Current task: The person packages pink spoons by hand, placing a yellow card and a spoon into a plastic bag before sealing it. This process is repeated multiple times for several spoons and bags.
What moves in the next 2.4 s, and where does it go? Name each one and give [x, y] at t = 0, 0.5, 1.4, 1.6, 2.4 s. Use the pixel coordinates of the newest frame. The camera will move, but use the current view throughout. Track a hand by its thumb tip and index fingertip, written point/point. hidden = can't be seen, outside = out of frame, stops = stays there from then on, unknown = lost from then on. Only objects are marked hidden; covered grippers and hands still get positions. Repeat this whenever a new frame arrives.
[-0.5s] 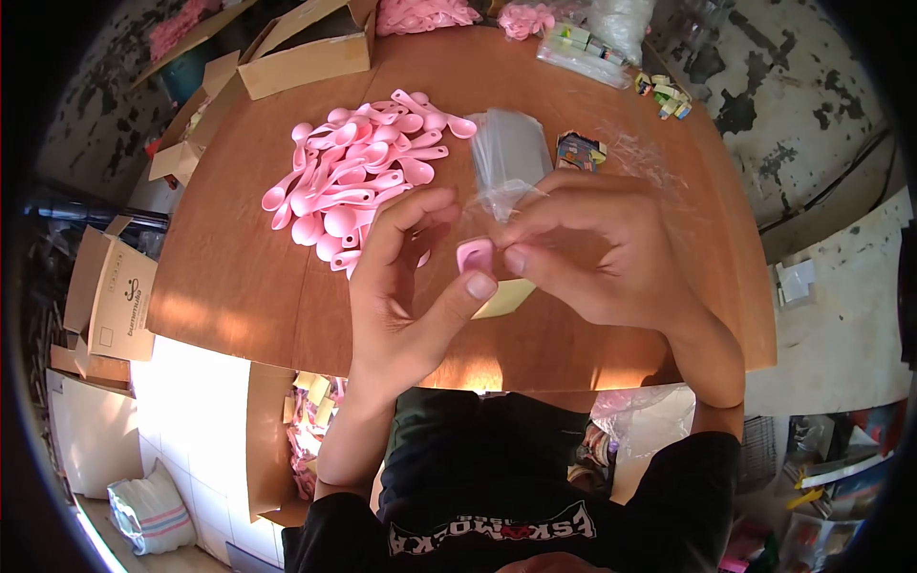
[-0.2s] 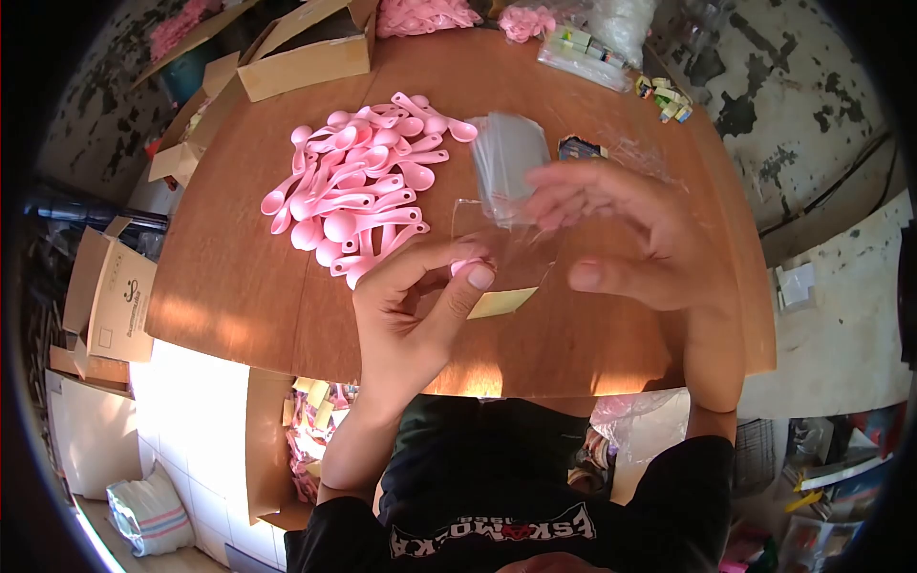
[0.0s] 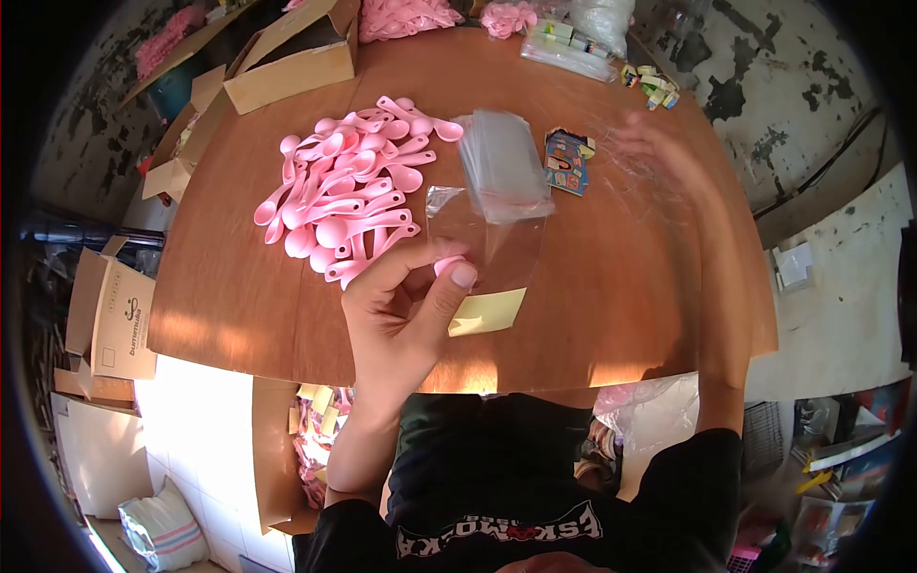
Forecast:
clear plastic bag with pink spoon and yellow card: [483, 272] [512, 278] [502, 314] [506, 314] hidden
left hand: [469, 279]/[465, 250] [495, 269]/[492, 243] [457, 278]/[469, 251] [455, 282]/[474, 261] [366, 442]/[365, 418]
right hand: [630, 156]/[618, 131] [543, 277]/[522, 240] [545, 267]/[526, 263] [545, 267]/[528, 266] [529, 243]/[525, 213]

